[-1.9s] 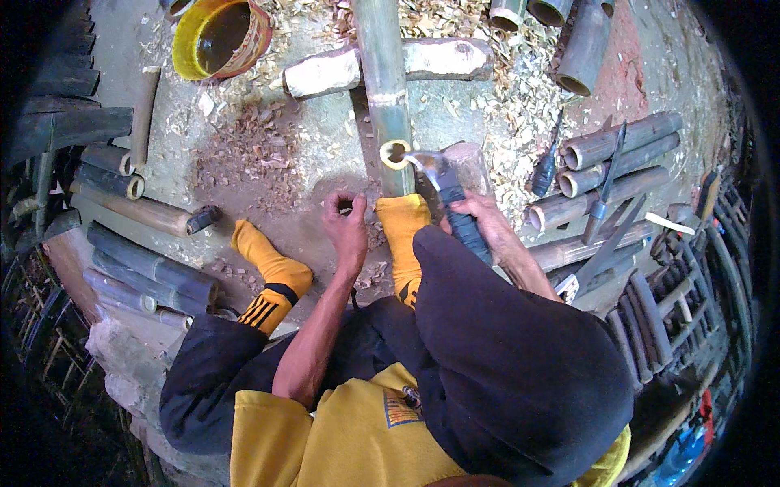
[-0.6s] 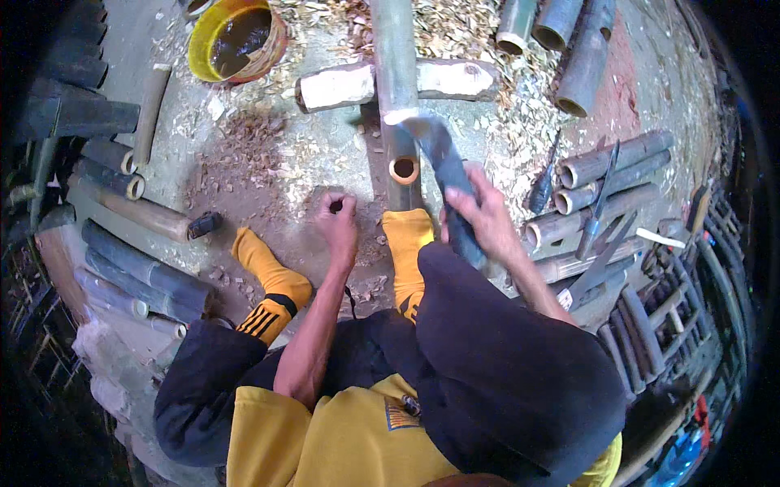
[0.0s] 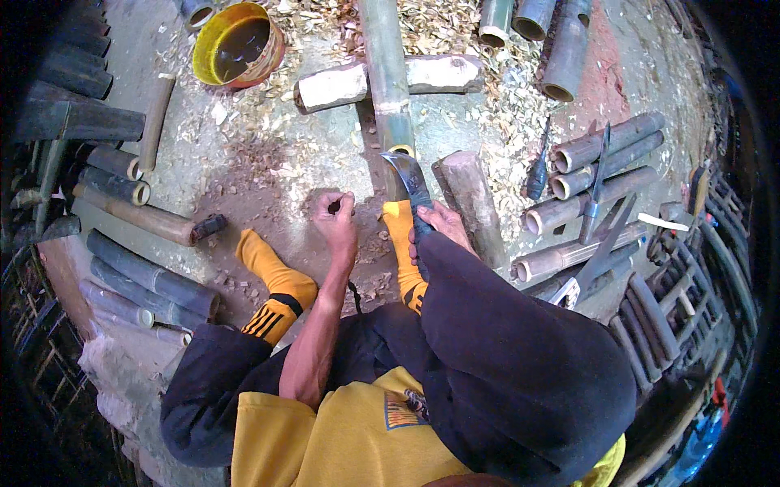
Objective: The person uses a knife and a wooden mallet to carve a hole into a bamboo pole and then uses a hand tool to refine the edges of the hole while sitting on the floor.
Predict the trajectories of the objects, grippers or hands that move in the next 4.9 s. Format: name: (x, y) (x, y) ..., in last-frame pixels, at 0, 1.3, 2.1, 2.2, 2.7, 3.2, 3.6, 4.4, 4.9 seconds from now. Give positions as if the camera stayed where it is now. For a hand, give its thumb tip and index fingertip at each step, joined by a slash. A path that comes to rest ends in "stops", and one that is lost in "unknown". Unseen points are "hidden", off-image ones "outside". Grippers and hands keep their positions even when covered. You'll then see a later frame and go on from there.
curved knife with a dark wrapped handle: (419, 197) (462, 170) (434, 200) (442, 187) (455, 151) (444, 188) (449, 153) (330, 163) (330, 174)
left hand: (349, 195)/(347, 200) (437, 162)/(456, 155) (439, 192)/(436, 198) (439, 172)/(444, 181) (426, 164)/(439, 153) (435, 174)/(439, 191) (429, 164)/(445, 157) (288, 167)/(297, 152) (288, 175)/(299, 159)
right hand: (420, 209)/(415, 208) (481, 175)/(443, 160) (435, 219)/(433, 197) (451, 203)/(442, 179) (450, 161)/(442, 154) (447, 205)/(443, 178) (442, 162)/(433, 152) (339, 181)/(331, 145) (339, 194)/(329, 163)

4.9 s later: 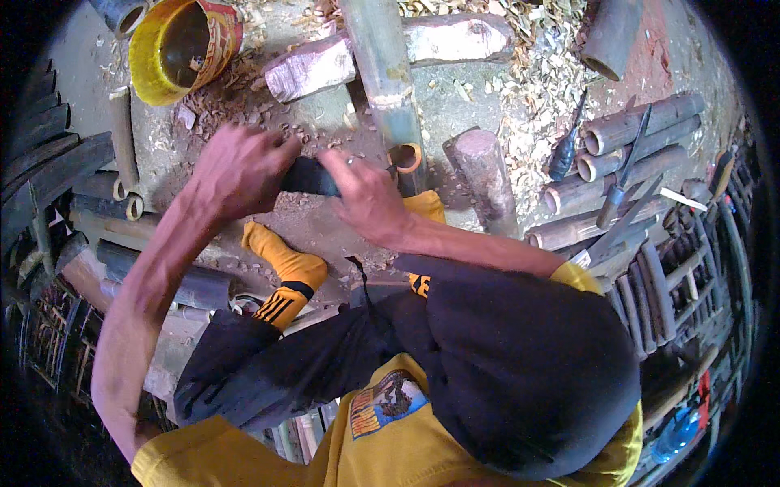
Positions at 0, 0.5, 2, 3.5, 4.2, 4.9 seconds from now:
curved knife with a dark wrapped handle: (322, 177) (326, 185) (328, 188) (332, 174) (470, 173) (445, 189)
left hand: (275, 185)/(284, 164) (282, 193)/(287, 174) (307, 224)/(302, 201) (281, 186)/(287, 165) (440, 270)/(427, 203) (448, 169)/(447, 175)
right hand: (335, 197)/(318, 167) (344, 198)/(323, 173) (348, 197)/(338, 191) (353, 176)/(332, 156) (458, 212)/(459, 160) (456, 218)/(450, 173)

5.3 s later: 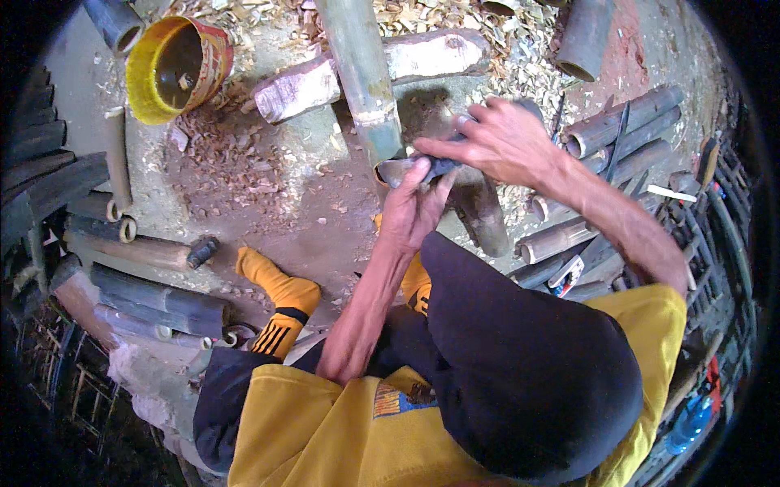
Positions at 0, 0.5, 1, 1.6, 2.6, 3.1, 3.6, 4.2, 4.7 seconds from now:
curved knife with a dark wrapped handle: (446, 158) (444, 192) (456, 150) (422, 211) (447, 164) (451, 189) (306, 185) (393, 247) (308, 189)
left hand: (421, 161)/(427, 149) (437, 179)/(446, 179) (429, 156)/(446, 144) (420, 194)/(427, 203) (420, 163)/(430, 155) (472, 235)/(469, 205) (272, 193)/(280, 170) (402, 279)/(385, 268) (274, 199)/(279, 177)
right hand: (464, 153)/(420, 140) (469, 215)/(442, 169) (469, 139)/(431, 144) (439, 230)/(430, 203) (458, 160)/(438, 144) (445, 221)/(447, 192) (314, 209)/(306, 171) (392, 258)/(382, 256) (325, 197)/(303, 168)

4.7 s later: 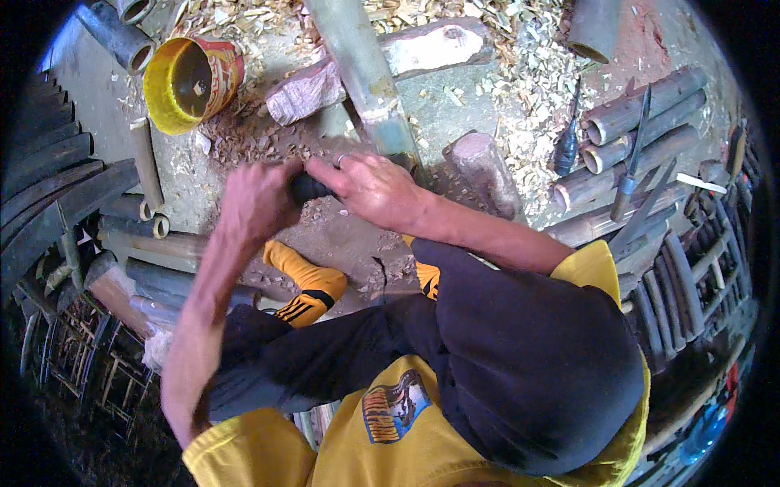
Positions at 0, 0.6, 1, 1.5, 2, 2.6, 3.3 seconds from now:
curved knife with a dark wrapped handle: (324, 183) (327, 204) (400, 229) (343, 137) (463, 126) (477, 156) (522, 138)
left hand: (292, 193)/(296, 173) (315, 229)/(315, 206) (408, 261)/(394, 247) (302, 138)/(309, 126) (463, 265)/(444, 188) (445, 149)/(462, 145) (325, 190)/(328, 178)
right hand: (341, 190)/(316, 164) (349, 214)/(332, 200) (403, 235)/(399, 234) (353, 162)/(343, 129) (443, 186)/(439, 113) (492, 164)/(448, 153) (510, 151)/(522, 116)

